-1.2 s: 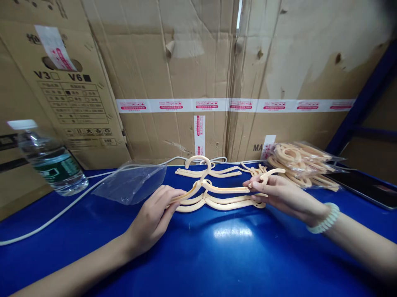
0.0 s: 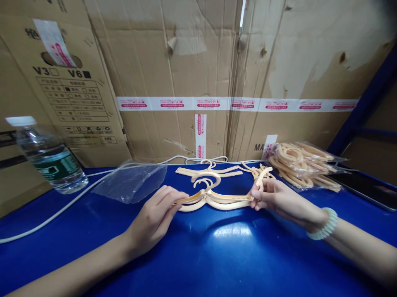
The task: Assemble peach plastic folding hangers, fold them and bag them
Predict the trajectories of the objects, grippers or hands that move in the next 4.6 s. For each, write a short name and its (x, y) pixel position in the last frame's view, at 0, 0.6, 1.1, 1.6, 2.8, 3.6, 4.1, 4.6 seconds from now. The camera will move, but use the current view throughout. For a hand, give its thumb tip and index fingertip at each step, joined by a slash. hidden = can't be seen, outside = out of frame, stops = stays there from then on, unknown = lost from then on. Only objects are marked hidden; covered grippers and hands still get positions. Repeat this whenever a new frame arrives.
peach folding hanger: (204, 193) (202, 179) (196, 174) (204, 198) (206, 205) (208, 204) stops
peach hanger end piece: (261, 177) (266, 176) (264, 174) (265, 202) (269, 213) (270, 212) (267, 206) (273, 203)
left hand: (177, 203)/(190, 199) (179, 202)/(189, 193) (175, 196)/(183, 191) (175, 206)/(182, 209) (177, 214)/(181, 220) (177, 215)/(183, 219) (179, 217)/(184, 215) (186, 224)/(196, 224)
right hand: (247, 193)/(255, 195) (248, 188)/(254, 192) (268, 166)/(262, 170) (268, 202)/(270, 204) (272, 209)/(275, 209) (271, 206)/(275, 208) (270, 202)/(273, 203) (261, 185)/(262, 187)

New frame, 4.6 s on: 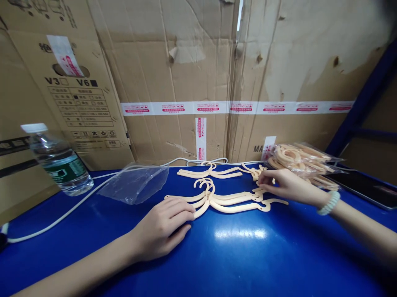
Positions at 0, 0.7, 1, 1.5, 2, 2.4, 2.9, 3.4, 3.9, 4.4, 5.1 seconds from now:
peach folding hanger: (209, 172) (210, 167) (222, 152) (204, 193) (203, 191) (202, 192) (202, 192) (205, 195) (207, 202) (205, 194) (208, 201)
peach hanger end piece: hidden hidden hidden hidden hidden (264, 169) (257, 176) (262, 178) (256, 182) (262, 179) (271, 197)
left hand: (188, 223)/(198, 223) (186, 220)/(197, 221) (180, 205)/(188, 191) (188, 212)/(196, 203) (187, 209)/(197, 199) (186, 209)/(196, 199) (186, 209)/(196, 199) (185, 211)/(196, 202) (186, 213)/(199, 207) (186, 213)/(197, 201) (183, 212)/(189, 213)
right hand: (260, 185)/(260, 187) (242, 172)/(240, 174) (254, 170)/(257, 170) (252, 182)/(249, 183) (262, 175)/(260, 176) (263, 169)/(263, 171) (253, 176)/(254, 181) (249, 191)/(249, 191) (250, 201)/(255, 201) (247, 198)/(253, 197) (274, 194)/(270, 192)

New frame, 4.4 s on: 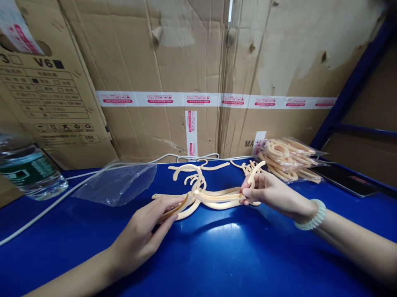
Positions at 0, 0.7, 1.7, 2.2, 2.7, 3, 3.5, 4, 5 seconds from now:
peach folding hanger: (194, 193) (198, 199) (201, 201) stops
peach folding hanger: (200, 167) (200, 167) (200, 167) (200, 167) (200, 167) (200, 167) (200, 167) (200, 168) (197, 180)
peach hanger end piece: (262, 198) (262, 198) (262, 198) (258, 196) (257, 192) (256, 190) (258, 189) (258, 189) hidden
peach hanger end piece: (253, 174) (262, 192) (258, 199) (263, 203) (261, 200) (257, 194) stops
left hand: (174, 214)/(186, 200) (170, 213)/(178, 213) (172, 215)/(180, 220) (174, 217)/(183, 219) (173, 216)/(184, 220) (173, 215)/(184, 215) (172, 214)/(184, 215) (170, 215)/(182, 215) (173, 209)/(183, 200)
right hand: (238, 195)/(244, 193) (264, 189)/(260, 187) (261, 198)/(262, 196) (269, 200)/(266, 196) (265, 198)/(266, 197) (263, 189)/(263, 189) (252, 178)/(251, 179) (218, 168)/(216, 163) (248, 173)/(241, 173)

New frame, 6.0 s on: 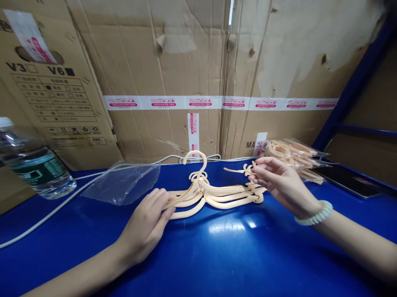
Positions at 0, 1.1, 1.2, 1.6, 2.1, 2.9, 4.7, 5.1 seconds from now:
peach folding hanger: (198, 181) (203, 193) (203, 195) (203, 197) (204, 194) (199, 180) (202, 208) (203, 208)
peach hanger end piece: (254, 167) (247, 174) (247, 174) (249, 173) (254, 173) (257, 167) (270, 209) (270, 209)
pile of small peach hanger parts: (247, 171) (247, 171) (247, 171) (247, 171) (247, 171) (247, 171) hidden (235, 167)
left hand: (173, 204)/(179, 205) (173, 206)/(178, 210) (173, 206)/(179, 209) (174, 207)/(180, 208) (175, 208)/(181, 211) (177, 209)/(185, 196) (180, 225)/(188, 229) (179, 225)/(186, 227)
right hand: (255, 169)/(257, 163) (245, 188)/(245, 192) (245, 187)/(248, 191) (244, 188)/(248, 190) (244, 187)/(252, 190) (246, 180)/(247, 180) unknown

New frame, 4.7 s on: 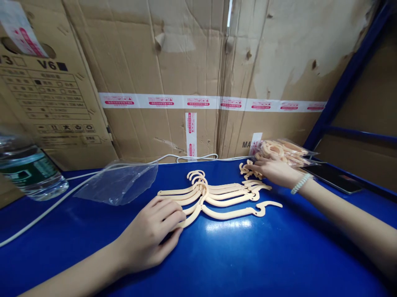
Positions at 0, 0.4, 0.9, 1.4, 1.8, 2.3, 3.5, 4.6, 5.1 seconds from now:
peach folding hanger: (203, 193) (203, 193) (204, 196) (206, 192) (205, 192) (207, 192) (215, 175) (210, 171) (210, 171)
peach folding hanger: (203, 198) (203, 198) (204, 202) (206, 196) (206, 196) (208, 195) (215, 178) (207, 174) (207, 174)
peach folding hanger: (202, 205) (202, 207) (205, 210) (207, 203) (207, 203) (209, 202) (217, 183) stops
peach folding hanger: (202, 189) (202, 189) (204, 192) (205, 188) (205, 188) (206, 187) (213, 172) (209, 169) (209, 169)
peach folding hanger: (201, 185) (201, 185) (202, 187) (204, 183) (203, 183) (205, 182) (211, 169) (208, 166) (208, 166)
peach hanger end piece: (265, 205) (265, 205) (267, 199) (268, 191) (269, 192) (270, 192) (268, 179) (262, 177) (262, 177)
peach hanger end piece: hidden hidden hidden hidden hidden hidden hidden (224, 152) (182, 213)
left hand: (180, 223)/(187, 226) (179, 223)/(186, 225) (181, 220)/(185, 229) (181, 221)/(190, 220) (181, 221)/(190, 220) (181, 221)/(192, 217) (180, 220)/(192, 212) (179, 218)/(193, 212) (198, 218)/(199, 223)

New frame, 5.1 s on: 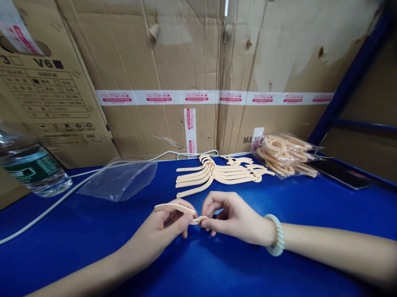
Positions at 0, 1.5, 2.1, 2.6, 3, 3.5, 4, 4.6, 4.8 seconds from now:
peach folding hanger: (213, 177) (230, 177) (230, 188) (227, 175) (231, 169) (214, 196) (210, 186) stops
peach hanger end piece: (262, 173) hidden hidden (290, 200) (292, 198) hidden hidden (262, 184) (262, 184)
peach hanger end piece: (179, 210) (155, 191) (157, 191) (149, 197) (155, 176) (134, 231) (140, 217) stops
peach hanger end piece: hidden hidden hidden hidden hidden hidden hidden (236, 153) (228, 163)
left hand: (195, 214)/(196, 219) (179, 195)/(175, 199) (181, 197)/(177, 204) (183, 200)/(172, 205) (186, 212)/(185, 223) (191, 251)/(205, 232) (190, 241)/(201, 222) (189, 242)/(203, 231) (196, 235)/(203, 223)
right hand: (200, 231)/(206, 220) (234, 184)/(234, 186) (235, 191)/(232, 192) (233, 189)/(231, 180) (235, 182)/(231, 173) (236, 205)/(235, 202) (240, 175)/(239, 179) (231, 157)/(231, 154) (227, 163)/(227, 164)

